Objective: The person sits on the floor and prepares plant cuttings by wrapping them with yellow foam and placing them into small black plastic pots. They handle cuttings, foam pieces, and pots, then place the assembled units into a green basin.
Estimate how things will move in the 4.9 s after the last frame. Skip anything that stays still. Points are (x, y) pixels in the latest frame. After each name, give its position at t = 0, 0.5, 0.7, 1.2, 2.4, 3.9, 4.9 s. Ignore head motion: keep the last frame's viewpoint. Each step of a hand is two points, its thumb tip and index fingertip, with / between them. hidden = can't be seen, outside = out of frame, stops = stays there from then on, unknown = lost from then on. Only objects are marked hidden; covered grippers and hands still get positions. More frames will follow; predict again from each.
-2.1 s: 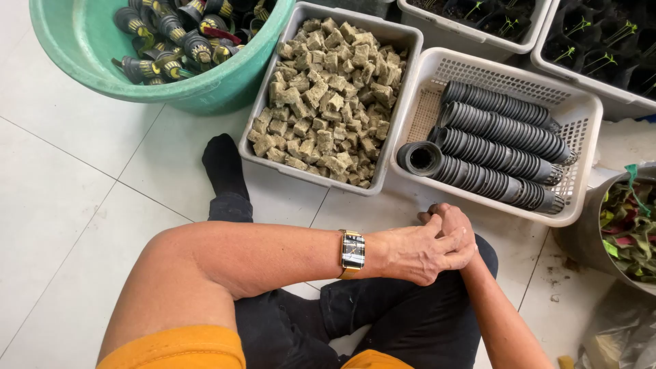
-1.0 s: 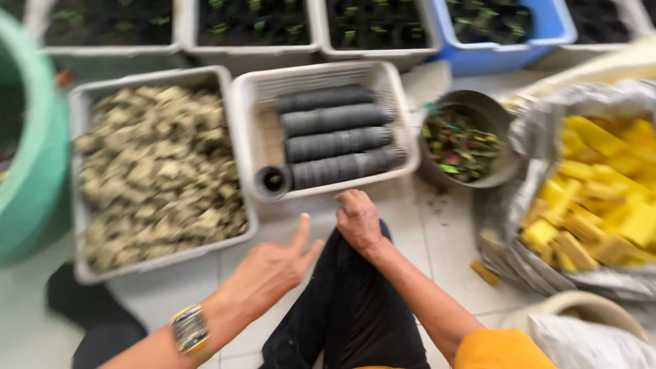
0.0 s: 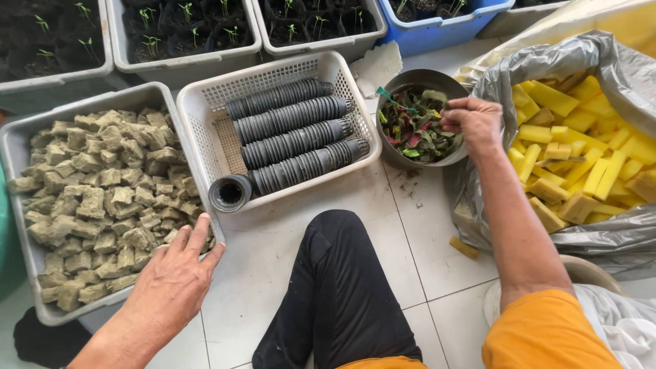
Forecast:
olive green fabric strip: hidden hidden hidden (443, 116) (182, 197) (217, 189) (227, 179)
left hand: (198, 273)/(222, 238) (197, 275)/(221, 240) (197, 275)/(220, 240) (257, 240)/(258, 230) (158, 186)/(164, 178) (189, 175)/(202, 165) (236, 206)/(239, 182)
right hand: (447, 111)/(446, 104) (428, 132)/(431, 125) (432, 133)/(430, 127) (445, 92)/(445, 84) (358, 157)/(349, 153) (245, 201)/(236, 197) (250, 187)/(245, 175)

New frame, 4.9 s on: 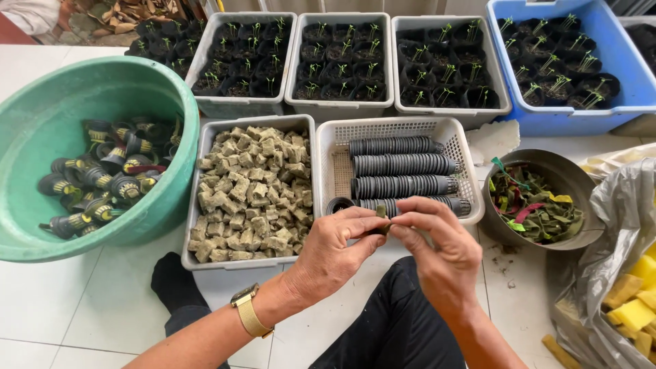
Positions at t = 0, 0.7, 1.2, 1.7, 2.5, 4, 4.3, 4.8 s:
olive green fabric strip: (381, 217) (379, 239) (380, 236) (397, 199) (416, 188) (360, 238) (362, 240) (365, 233)
left hand: (382, 240)/(389, 222) (377, 229)/(384, 198) (377, 223)/(389, 192) (371, 209)/(385, 211) (374, 218)/(377, 220) (370, 215)/(377, 221) (365, 214)/(375, 220) (364, 220)/(376, 220)
right hand: (397, 229)/(398, 218) (401, 228)/(396, 219) (399, 206)/(393, 198) (427, 150)/(421, 145) (462, 155)/(454, 149) (385, 215)/(384, 203) (374, 225)/(372, 211) (386, 219)/(381, 200)

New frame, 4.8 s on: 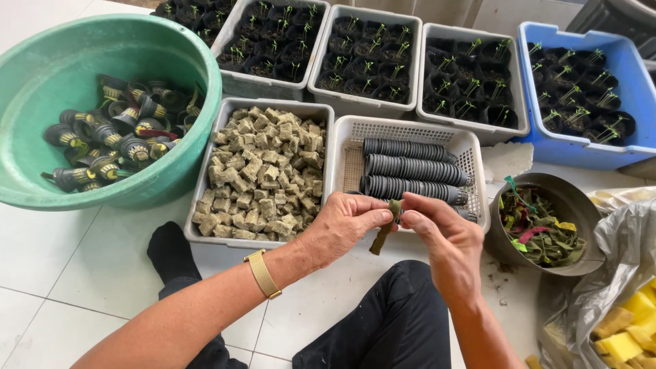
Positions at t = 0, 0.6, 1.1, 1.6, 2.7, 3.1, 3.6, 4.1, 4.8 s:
olive green fabric strip: (386, 227) (381, 248) (345, 284) (391, 287) (552, 326) (458, 302) (457, 281) (476, 301) (451, 294)
yellow foam piece: hidden hidden hidden hidden hidden hidden hidden outside (451, 276)
left hand: (387, 215)/(398, 215) (331, 241)/(332, 240) (258, 208)/(264, 203) (260, 238)/(254, 233) (525, 301)/(528, 291) (458, 281)/(462, 276) (456, 256)/(462, 250) (469, 291)/(472, 280) (442, 291)/(446, 278)
right hand: (410, 216)/(408, 197) (393, 241)/(389, 233) (344, 271)/(340, 264) (399, 266)/(391, 257) (590, 341)/(586, 321) outside outside outside (454, 311)/(468, 291)

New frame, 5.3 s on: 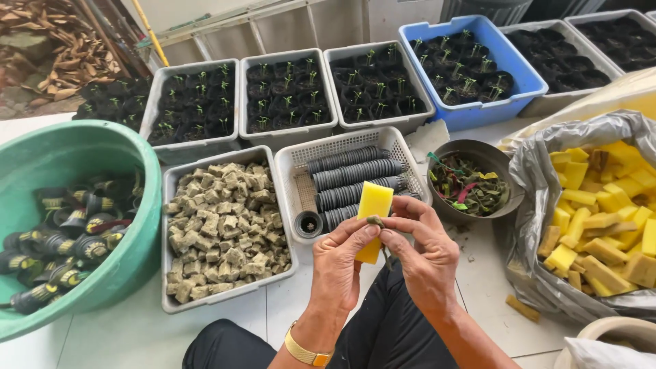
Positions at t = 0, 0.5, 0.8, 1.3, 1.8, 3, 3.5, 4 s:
olive green fabric strip: (382, 238) (377, 245) (368, 244) (349, 250) (324, 245) (306, 251) (281, 243) (176, 297)
yellow foam piece: (373, 217) (363, 221) (356, 223) (340, 229) (312, 225) (297, 233) (263, 222) (162, 286)
left hand: (372, 230)/(374, 218) (359, 240)/(339, 193) (357, 245)/(348, 214) (344, 244)/(338, 225) (308, 231)/(305, 219) (290, 238)/(294, 231) (254, 228)/(257, 218) (153, 294)/(150, 286)
right hand: (385, 234)/(383, 219) (379, 243)/(378, 234) (377, 237)/(374, 228) (359, 240)/(354, 231) (344, 246)/(334, 235) (333, 266)/(325, 256) (326, 261)/(321, 253) (281, 274)/(279, 268)

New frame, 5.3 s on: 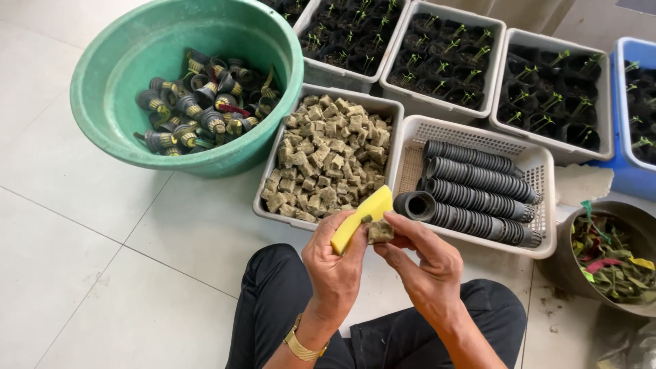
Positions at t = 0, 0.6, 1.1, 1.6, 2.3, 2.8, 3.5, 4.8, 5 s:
olive green fabric strip: (367, 220) (356, 222) (371, 215) hidden hidden (389, 259) (398, 263) (389, 252) (390, 253)
yellow foam piece: (362, 217) (351, 214) (365, 212) (375, 211) (392, 215) (402, 226) (402, 233) (390, 218) (387, 218)
rockwool cube: (380, 232) (396, 219) (395, 228) (391, 221) (407, 213) (410, 212) (399, 218) (380, 216) (373, 214)
left hand: (363, 226)/(358, 212) (354, 220)/(347, 208) (369, 220)/(360, 208) (379, 221)/(370, 206) (392, 233)/(391, 207) (387, 234)/(394, 210) (394, 246)/(391, 212) (390, 233)/(384, 206) (386, 228)/(381, 209)
right hand: (381, 248)/(389, 213) (417, 217)/(398, 210) (414, 226)/(406, 199) (410, 228)/(406, 216) (422, 222)/(419, 212) (424, 222)/(421, 212) (415, 229)/(410, 221) (395, 238)/(392, 222) (390, 242)/(387, 226)

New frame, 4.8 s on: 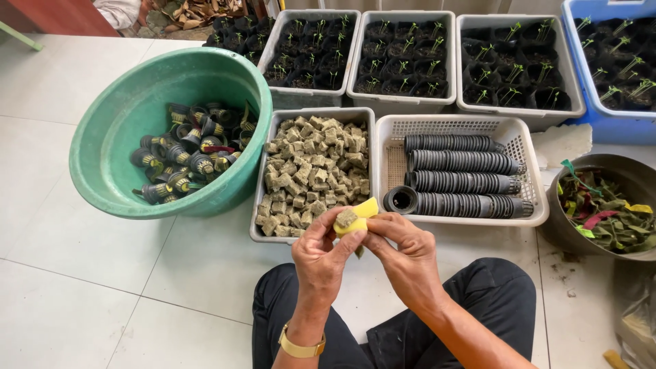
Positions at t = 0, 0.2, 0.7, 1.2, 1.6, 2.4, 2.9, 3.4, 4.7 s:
olive green fabric strip: (360, 250) (361, 251) (365, 255) (376, 260) hidden hidden (366, 269) (370, 277) (406, 253)
yellow foam piece: (356, 218) (353, 219) (365, 221) (369, 229) (363, 237) (355, 235) (376, 236) (377, 247) (422, 238)
rockwool cube: (345, 218) (339, 218) (342, 224) (342, 235) (342, 236) (344, 230) (364, 227) (377, 238) (430, 230)
left hand: (357, 232)/(349, 208) (353, 228)/(346, 212) (353, 229)/(346, 212) (356, 240)/(355, 228) (355, 236)/(348, 217) (348, 230)/(347, 214) (363, 237)/(367, 217) (383, 251)/(379, 242) (390, 231)/(387, 213)
right hand: (363, 236)/(358, 222) (360, 241)/(356, 226) (366, 234)/(364, 215) (382, 225)/(375, 220) (361, 248)/(364, 233) (360, 251)/(362, 230) (367, 260)/(375, 232) (386, 261)/(388, 219) (433, 249)/(430, 232)

